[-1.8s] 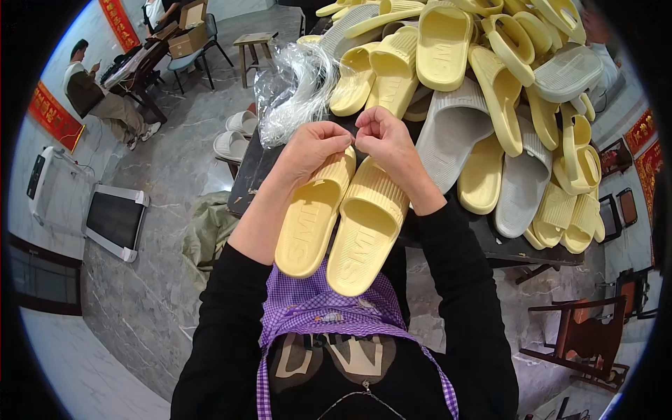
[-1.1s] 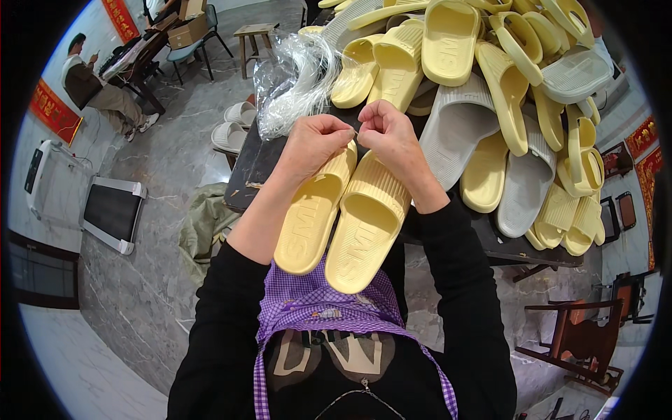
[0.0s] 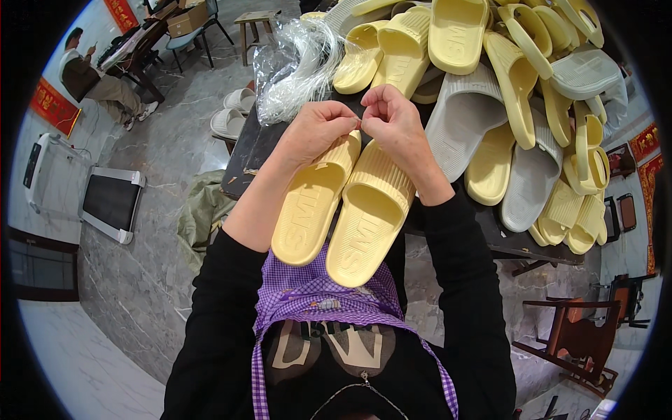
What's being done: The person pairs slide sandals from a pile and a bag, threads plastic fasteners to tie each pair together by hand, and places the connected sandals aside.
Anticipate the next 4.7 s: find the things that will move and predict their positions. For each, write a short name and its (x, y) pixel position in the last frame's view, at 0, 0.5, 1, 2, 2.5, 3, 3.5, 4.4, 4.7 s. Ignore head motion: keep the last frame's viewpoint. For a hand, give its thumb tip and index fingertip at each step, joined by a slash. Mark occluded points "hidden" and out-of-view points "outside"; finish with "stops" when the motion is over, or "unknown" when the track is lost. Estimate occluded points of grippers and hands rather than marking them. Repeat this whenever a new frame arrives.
yellow slide sandal: (314, 198) (314, 198) (314, 198) (314, 198) (310, 188) (281, 122) (290, 88) (311, 83) (303, 82)
yellow slide sandal: (371, 214) (371, 214) (371, 214) (371, 214) (370, 205) (376, 144) (399, 118) (368, 138) (362, 138)
left hand: (355, 122)/(358, 124) (357, 127)/(360, 131) (357, 130)/(359, 134) (261, 175)/(262, 166) (290, 237)/(302, 229) (278, 196)/(286, 175) (285, 162)/(293, 142) (293, 156)/(299, 136) (286, 157)/(294, 133)

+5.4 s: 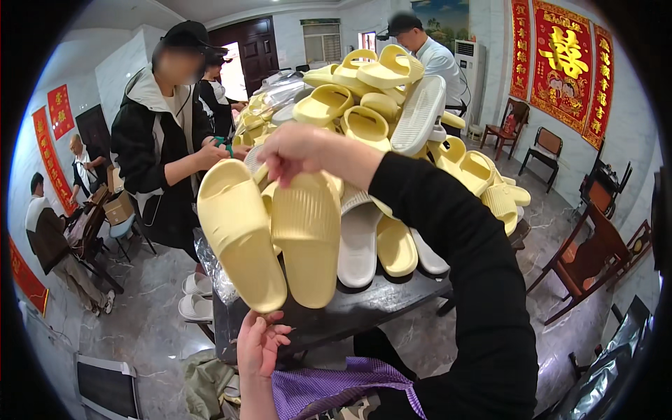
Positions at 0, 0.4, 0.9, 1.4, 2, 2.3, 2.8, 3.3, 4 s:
yellow slide sandal: (242, 234) (318, 30) (333, 55) (330, 60) stops
yellow slide sandal: (307, 236) (330, 24) (360, 58) (369, 49) stops
clear bag of plastic fasteners: (215, 268) (215, 268) (215, 268) (215, 268) (215, 268) (215, 268) (215, 268) (229, 249) (230, 265)
left hand: (262, 320)/(265, 307) (262, 322)/(254, 309) (260, 324)/(254, 312) (207, 315)/(196, 279) unknown
right hand: (262, 152)/(263, 157) (367, 22)/(358, 23) (362, 38)/(362, 40) (368, 28)/(360, 24) (541, 199)/(507, 80) (474, 167)/(403, 81) (285, 216)/(273, 206) (272, 271)/(263, 251) (278, 277)/(268, 263)

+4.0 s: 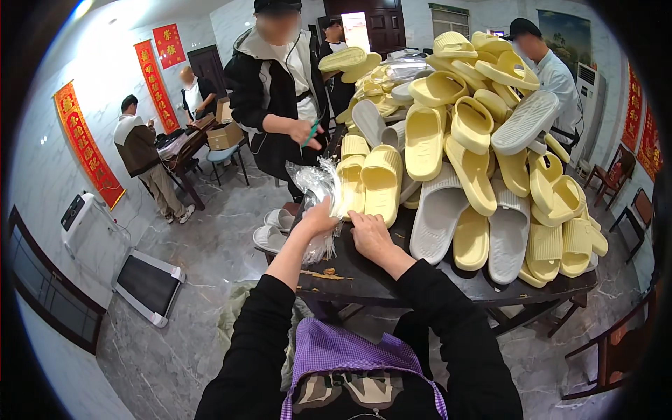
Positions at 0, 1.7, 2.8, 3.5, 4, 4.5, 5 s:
yellow slide sandal: hidden hidden (272, 336) (272, 341) (277, 269) (353, 252) (374, 221)
yellow slide sandal: hidden hidden hidden (281, 355) (260, 306) (412, 263) (422, 257)
left hand: (337, 218)/(327, 199) (290, 361)/(292, 364) (280, 337)/(267, 338) (274, 356)/(273, 356) (232, 331)/(219, 314) (301, 273)/(285, 242) (338, 208)/(351, 202)
right hand: (356, 230)/(353, 214) (315, 276)/(296, 266) (438, 263)/(441, 292) (358, 321)/(338, 312) (310, 277)/(313, 248) (453, 263)/(441, 254) (449, 283)/(447, 269)

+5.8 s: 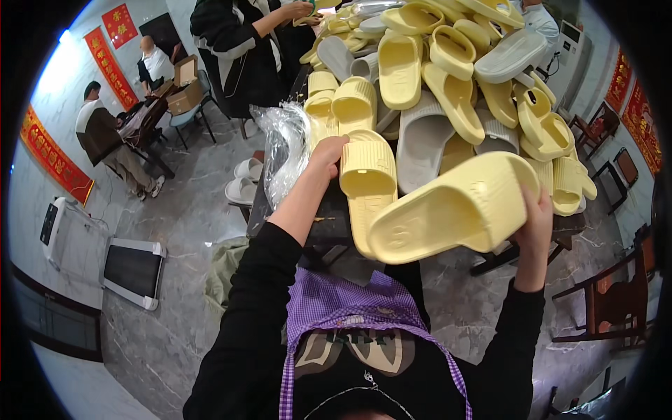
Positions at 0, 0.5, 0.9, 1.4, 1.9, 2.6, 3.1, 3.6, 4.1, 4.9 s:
yellow slide sandal: (369, 187) (367, 208) stops
yellow slide sandal: (457, 208) (365, 211) (313, 202) (311, 213) stops
thin clear plastic fastener: hidden hidden hidden hidden (314, 118) (328, 97) (392, 59) (343, 154) (349, 191) (359, 204)
left hand: (350, 136)/(356, 141) (315, 163)/(300, 137) (292, 175)/(283, 145) (286, 176)/(276, 151) (297, 162)/(282, 140) (319, 157)/(313, 137) (303, 138)/(294, 118) (295, 107)/(309, 105) (325, 168)/(340, 173) (352, 227)/(360, 234)
right hand: (527, 183)/(522, 170) (396, 158)/(391, 153) (313, 148)/(318, 141) (326, 134)/(329, 130) (324, 114)/(325, 113) (349, 77)/(352, 78) (411, 41)/(413, 48) (374, 196)/(376, 193) (380, 245)/(374, 238) (390, 168)/(387, 173)

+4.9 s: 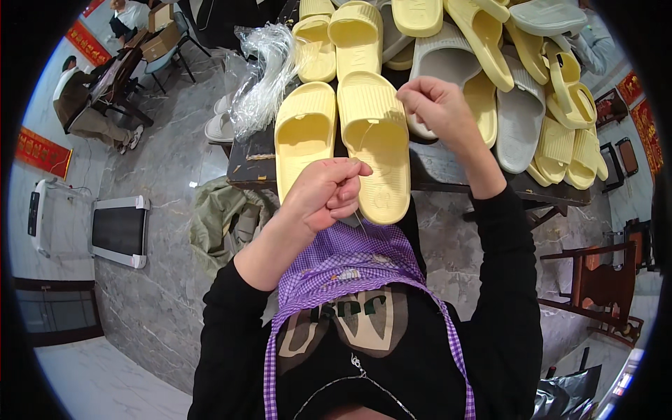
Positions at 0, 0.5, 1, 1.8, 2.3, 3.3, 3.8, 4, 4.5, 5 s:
thin clear plastic fastener: (363, 136) (365, 170) (360, 156) (364, 151) (364, 99) (333, 107) (325, 111) (320, 101) hidden hidden
left hand: (354, 164)/(364, 173) (360, 168)/(369, 175) (347, 176)/(354, 182) (352, 159)/(354, 170) (369, 124)/(370, 123) (279, 137)/(288, 127) (298, 139)/(311, 139) (310, 130)/(318, 135) (306, 113)/(310, 112) (326, 81)/(326, 79)
right hand: (404, 95)/(399, 102) (380, 169)/(359, 147) (382, 151)/(379, 147) (382, 155)/(370, 141) (362, 67)/(365, 69) (354, 70)/(355, 74) (344, 70)/(340, 67) (329, 65)/(326, 62) (321, 86)/(317, 87) (317, 86)/(311, 89)

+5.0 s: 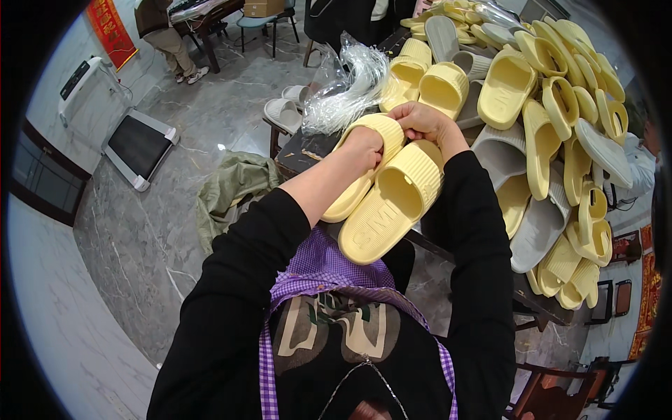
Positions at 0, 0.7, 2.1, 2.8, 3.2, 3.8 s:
left hand: (400, 125)/(399, 124) (386, 141)/(390, 139) (389, 151)/(391, 153) (380, 149)/(381, 143) (380, 132)/(390, 129) (386, 126)/(395, 124)

